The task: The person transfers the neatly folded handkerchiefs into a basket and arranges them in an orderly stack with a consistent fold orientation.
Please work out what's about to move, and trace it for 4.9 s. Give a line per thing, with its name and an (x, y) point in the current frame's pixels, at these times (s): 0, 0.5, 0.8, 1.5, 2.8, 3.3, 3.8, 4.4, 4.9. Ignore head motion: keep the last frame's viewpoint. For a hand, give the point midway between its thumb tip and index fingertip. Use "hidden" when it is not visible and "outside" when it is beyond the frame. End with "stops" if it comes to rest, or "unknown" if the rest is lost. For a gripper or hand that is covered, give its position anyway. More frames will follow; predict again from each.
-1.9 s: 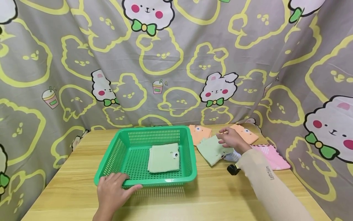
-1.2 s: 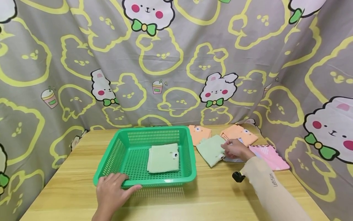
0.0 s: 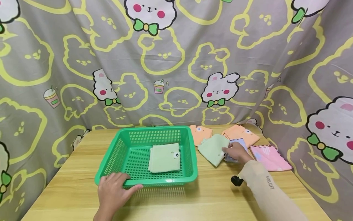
right hand: (227, 151) (222, 149) (223, 145) (224, 144) (225, 145) (224, 144) stops

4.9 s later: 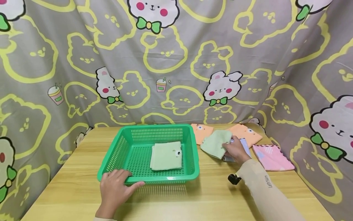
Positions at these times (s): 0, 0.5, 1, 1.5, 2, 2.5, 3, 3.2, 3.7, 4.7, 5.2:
light green folded handkerchief: (216, 144) (216, 144) (216, 144) (216, 144) (216, 144) (216, 143) (217, 142) (217, 141) (218, 138) (220, 136) (221, 134)
right hand: (226, 141) (226, 140) (226, 141) (226, 142) (226, 141) (226, 141) (227, 139) (227, 138) (228, 134) (229, 132) (228, 131)

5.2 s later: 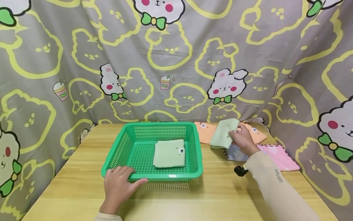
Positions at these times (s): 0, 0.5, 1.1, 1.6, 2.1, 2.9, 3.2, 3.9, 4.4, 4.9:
light green folded handkerchief: (224, 133) (224, 132) (223, 130) (221, 128) (220, 128) (218, 127) (217, 126) (216, 125) stops
right hand: (232, 129) (232, 128) (231, 125) (229, 123) (227, 123) (226, 121) (225, 121) (224, 119) stops

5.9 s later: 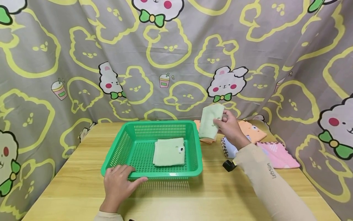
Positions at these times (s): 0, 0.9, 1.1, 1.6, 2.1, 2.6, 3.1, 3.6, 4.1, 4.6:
light green folded handkerchief: (211, 122) (209, 120) (207, 120) (204, 121) (203, 121) (201, 122) (200, 122) (199, 122) (198, 121) (196, 122)
right hand: (217, 115) (213, 114) (212, 114) (210, 114) (208, 115) (206, 115) (205, 115) (203, 115) (202, 115) (200, 115)

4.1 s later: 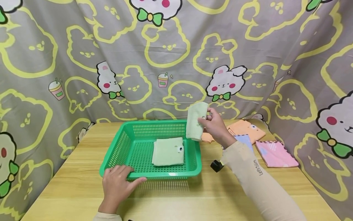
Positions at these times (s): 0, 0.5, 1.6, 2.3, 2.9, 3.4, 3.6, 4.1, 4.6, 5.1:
light green folded handkerchief: (196, 121) (195, 121) (192, 122) (190, 123) (187, 123) (186, 124) (184, 124) (184, 126) (183, 128) (181, 128)
right hand: (201, 115) (199, 115) (196, 116) (194, 116) (192, 117) (189, 117) (188, 118) (188, 119) (187, 122) (185, 122)

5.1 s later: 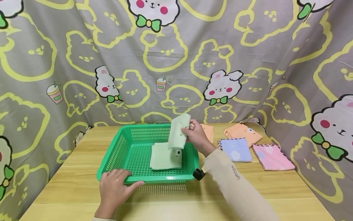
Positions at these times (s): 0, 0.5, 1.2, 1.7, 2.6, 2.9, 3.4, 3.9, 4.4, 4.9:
light green folded handkerchief: (179, 131) (177, 132) (174, 132) (174, 132) (171, 136) (170, 137) (167, 142) (164, 145) (162, 147) (160, 153)
right hand: (183, 125) (180, 125) (179, 126) (179, 126) (176, 129) (175, 129) (170, 134) (167, 136) (165, 140) (164, 145)

